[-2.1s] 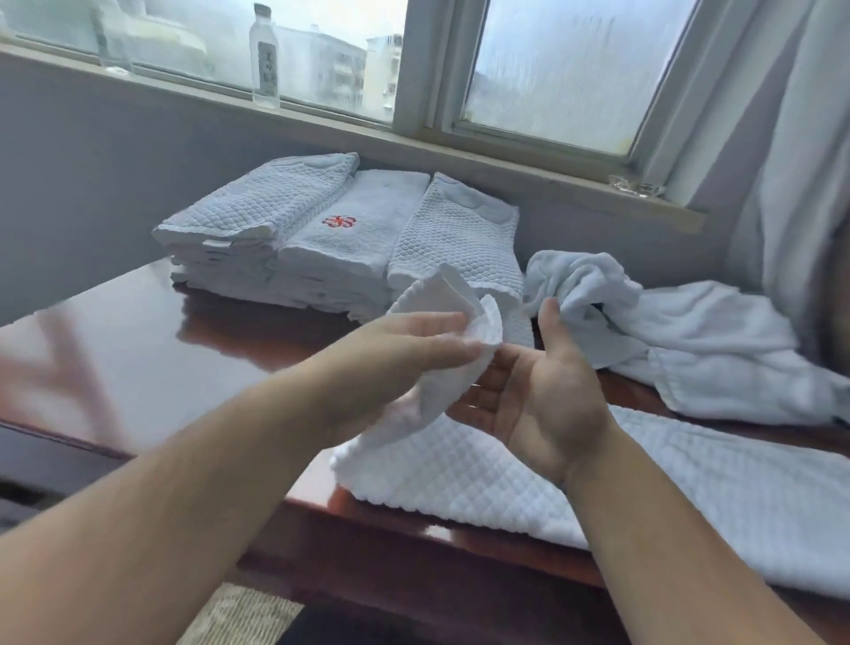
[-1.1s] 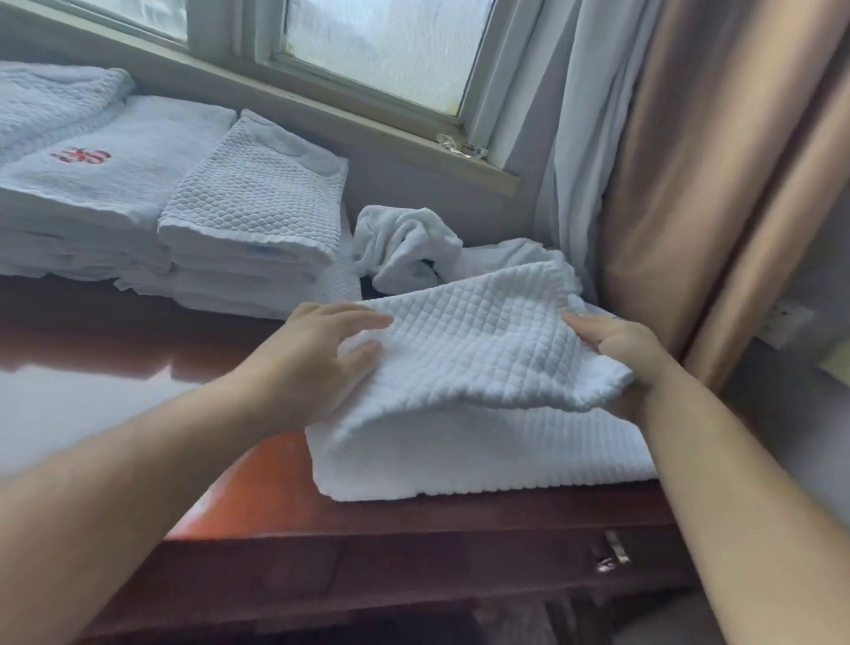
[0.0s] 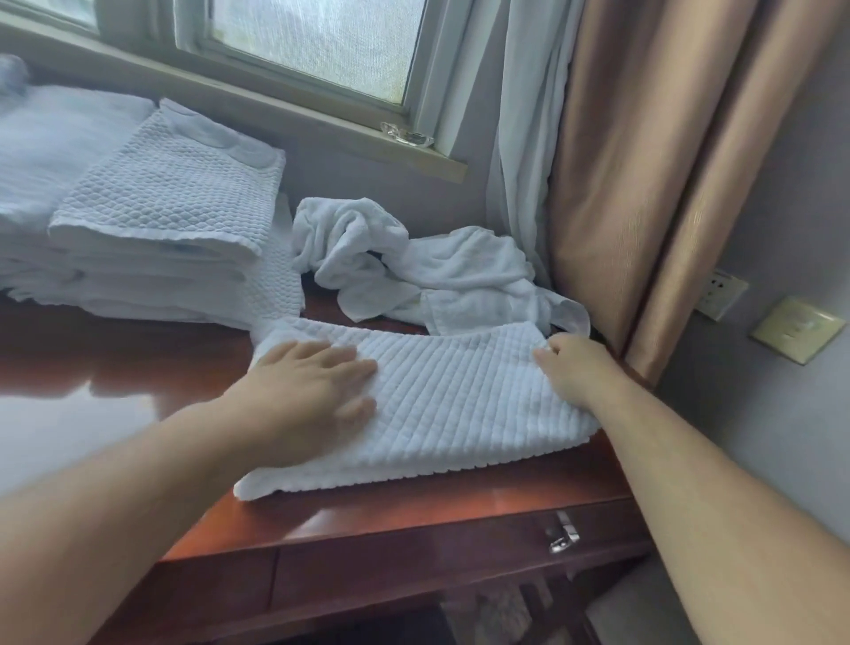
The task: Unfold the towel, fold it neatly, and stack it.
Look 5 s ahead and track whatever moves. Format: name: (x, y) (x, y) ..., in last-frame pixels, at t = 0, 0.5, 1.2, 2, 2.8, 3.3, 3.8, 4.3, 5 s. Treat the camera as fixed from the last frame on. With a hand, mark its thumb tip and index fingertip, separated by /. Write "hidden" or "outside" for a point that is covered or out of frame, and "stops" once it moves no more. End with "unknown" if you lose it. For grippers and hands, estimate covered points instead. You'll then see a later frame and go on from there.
white quilted towel: (418, 406) (382, 409) (185, 435) outside outside (26, 149) (48, 157) (57, 156) (271, 137)
left hand: (375, 394)/(381, 355) (311, 377)/(338, 362) (35, 359)/(6, 306) outside outside outside outside outside (131, 170)/(146, 150)
right hand: (547, 354)/(549, 372) (407, 376)/(416, 345) (151, 375)/(239, 254) outside (87, 41)/(74, 74) (109, 118)/(120, 135) (88, 72)/(107, 69) (72, 104)/(105, 100) (288, 244)/(285, 248)

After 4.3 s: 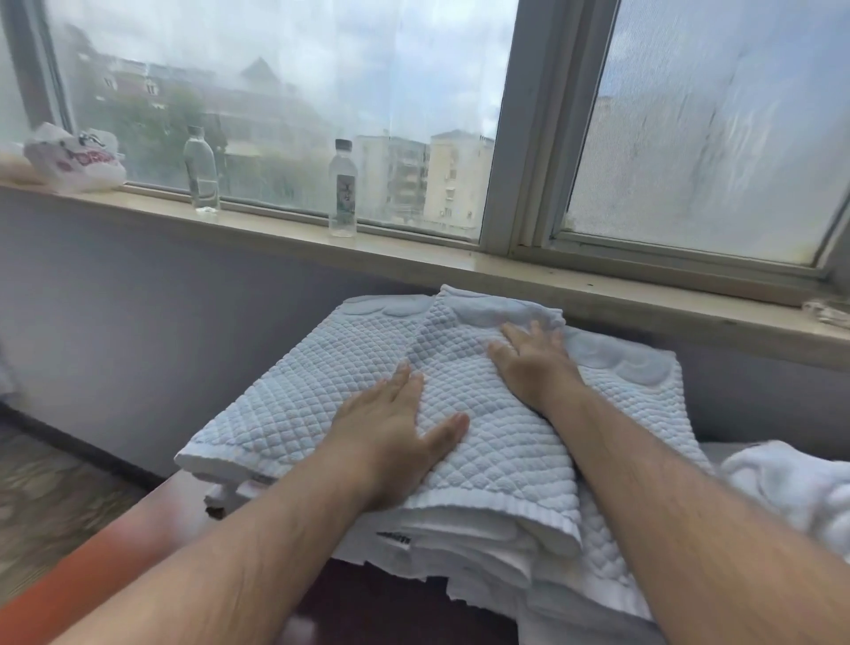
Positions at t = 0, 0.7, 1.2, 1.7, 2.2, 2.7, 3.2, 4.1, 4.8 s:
white towel with red flower emblem: (790, 489) (790, 489) (790, 489) (790, 489) (790, 489) (790, 489) (847, 533) outside outside
left hand: (463, 415)/(418, 367) (745, 619)/(663, 488) outside outside outside outside (836, 566)/(839, 529) outside outside
right hand: (489, 341)/(503, 324) (839, 624)/(821, 620) outside outside outside outside outside outside outside

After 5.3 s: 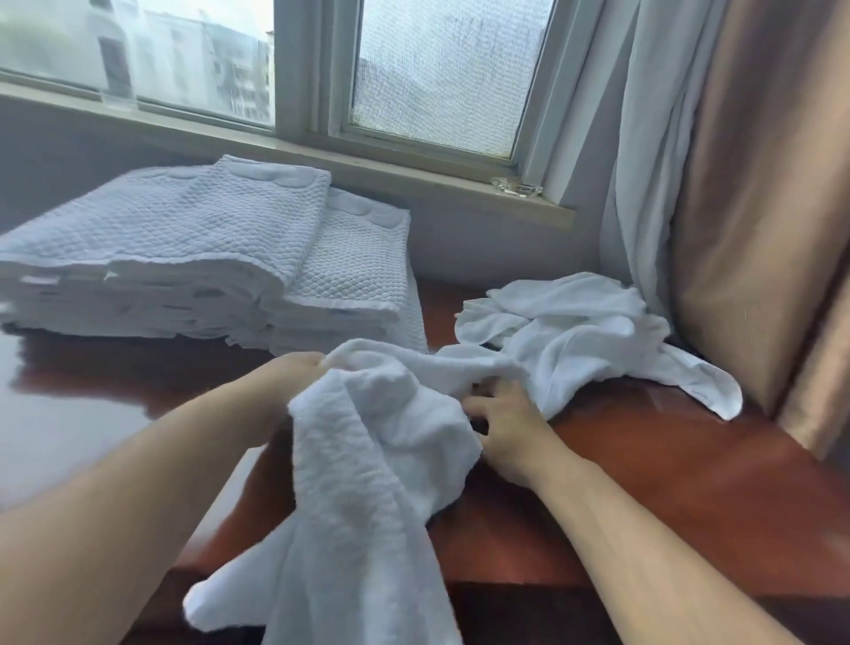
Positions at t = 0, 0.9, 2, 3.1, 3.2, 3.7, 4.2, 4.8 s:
white towel with red flower emblem: (379, 459) (427, 451) (389, 462) (383, 460) (383, 459) (378, 447) (355, 458) (359, 458)
left hand: (357, 385)/(355, 388) (356, 390)/(360, 362) (250, 370)/(269, 351) (278, 378)/(253, 403) (291, 399)/(274, 405) (232, 481)/(248, 423) (207, 413)/(201, 434) (227, 428)/(215, 428)
right hand: (451, 432)/(449, 431) (501, 327)/(537, 370) (387, 452)/(382, 467) (386, 425)/(385, 423) (386, 428)/(380, 395) (387, 424)/(388, 423) (353, 424)/(353, 396) (342, 441)/(344, 418)

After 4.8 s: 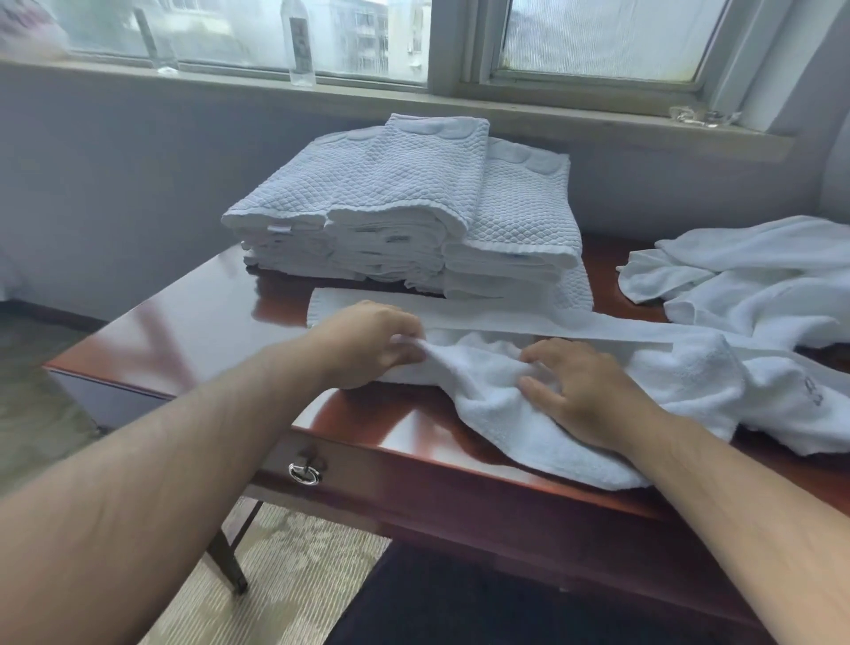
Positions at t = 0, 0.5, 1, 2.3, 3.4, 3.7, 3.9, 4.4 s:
white towel with red flower emblem: (545, 392) (542, 391) (541, 397) (499, 396) (509, 403) (512, 406) (532, 419) (525, 427)
left hand: (425, 354)/(415, 353) (439, 352)/(420, 357) (461, 322)/(461, 322) (674, 421)/(655, 352) (681, 435)/(646, 349) (682, 430)/(649, 349) (656, 403)/(634, 338) (656, 413)/(638, 354)
right hand: (520, 377)/(518, 358) (520, 365)/(514, 345) (527, 371)/(513, 355) outside/(836, 378) (755, 389)/(790, 433) (849, 356)/(839, 371) outside (717, 406)/(722, 417)

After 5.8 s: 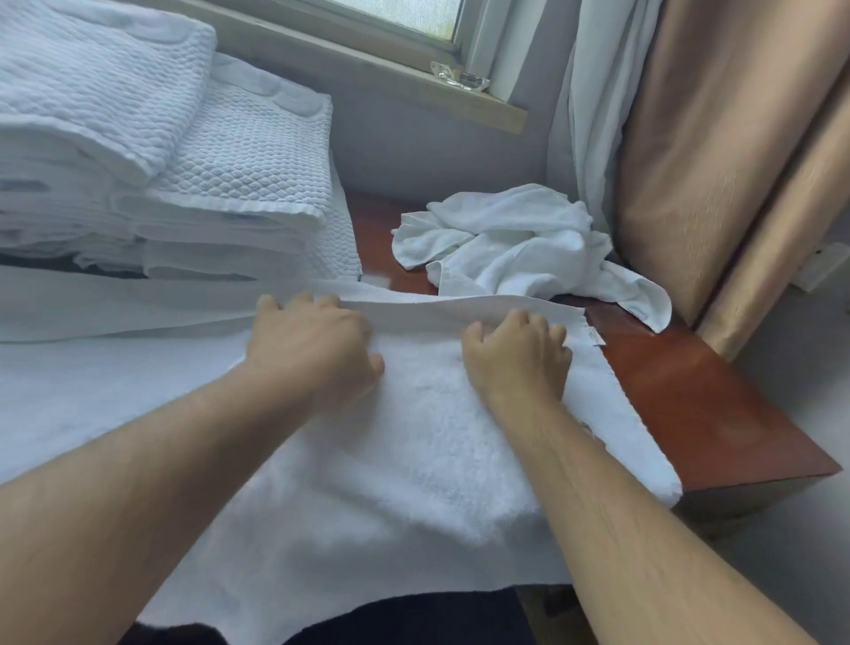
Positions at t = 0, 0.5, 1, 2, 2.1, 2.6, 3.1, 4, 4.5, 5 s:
white towel with red flower emblem: (325, 446) (354, 434) (359, 422) (413, 414) (411, 423) (400, 432) (414, 445) (355, 455) (306, 453) (317, 439)
left hand: (382, 346)/(367, 328) (401, 333)/(405, 318) (386, 323)/(393, 324) (453, 281)/(437, 292) (488, 311)/(469, 315) (489, 376)/(481, 379) (487, 417)/(466, 416) (287, 400)/(293, 309) (24, 300)/(6, 342) (92, 316)/(36, 342)
right hand: (477, 320)/(512, 326) (504, 284)/(516, 316) (531, 284)/(530, 301) (617, 274)/(586, 286) (633, 309)/(601, 322) (660, 361)/(665, 337) (671, 402)/(658, 375) (435, 354)/(431, 328) (114, 484)/(111, 461) (120, 482)/(105, 467)

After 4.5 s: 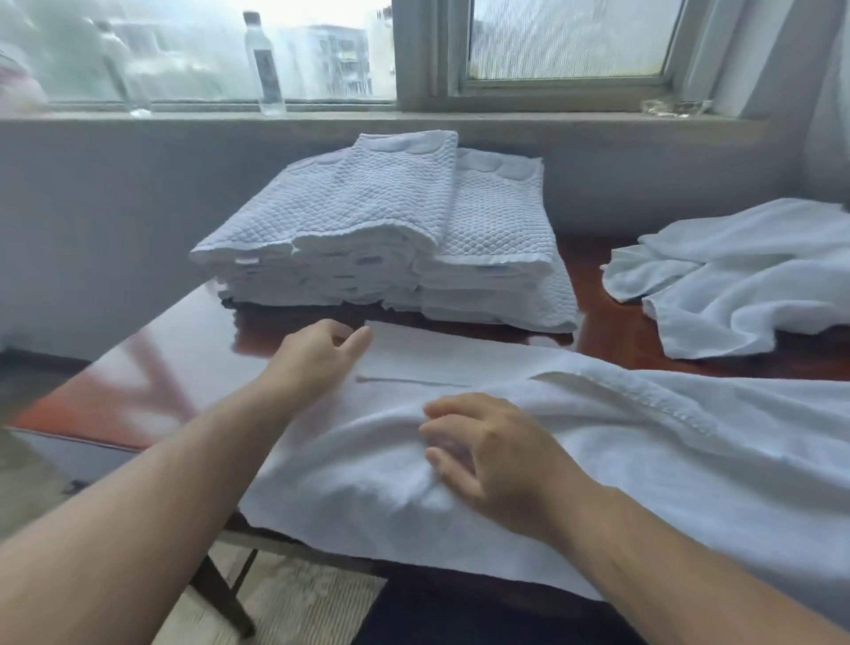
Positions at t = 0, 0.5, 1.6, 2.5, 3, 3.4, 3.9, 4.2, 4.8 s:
white towel with red flower emblem: (545, 459) (553, 449) (522, 442) (538, 456) (552, 464) (568, 458) (571, 462) (588, 463) (619, 470)
left hand: (370, 330)/(357, 356) (395, 342)/(370, 356) (309, 332)/(321, 354) (460, 382)/(455, 345) (699, 433)/(691, 430) (743, 446)/(743, 454) (746, 462)/(766, 452) (775, 517)/(754, 434) outside
right hand: (429, 450)/(420, 436) (431, 449)/(416, 440) (476, 397)/(471, 361) (581, 433)/(573, 386) outside outside outside outside outside

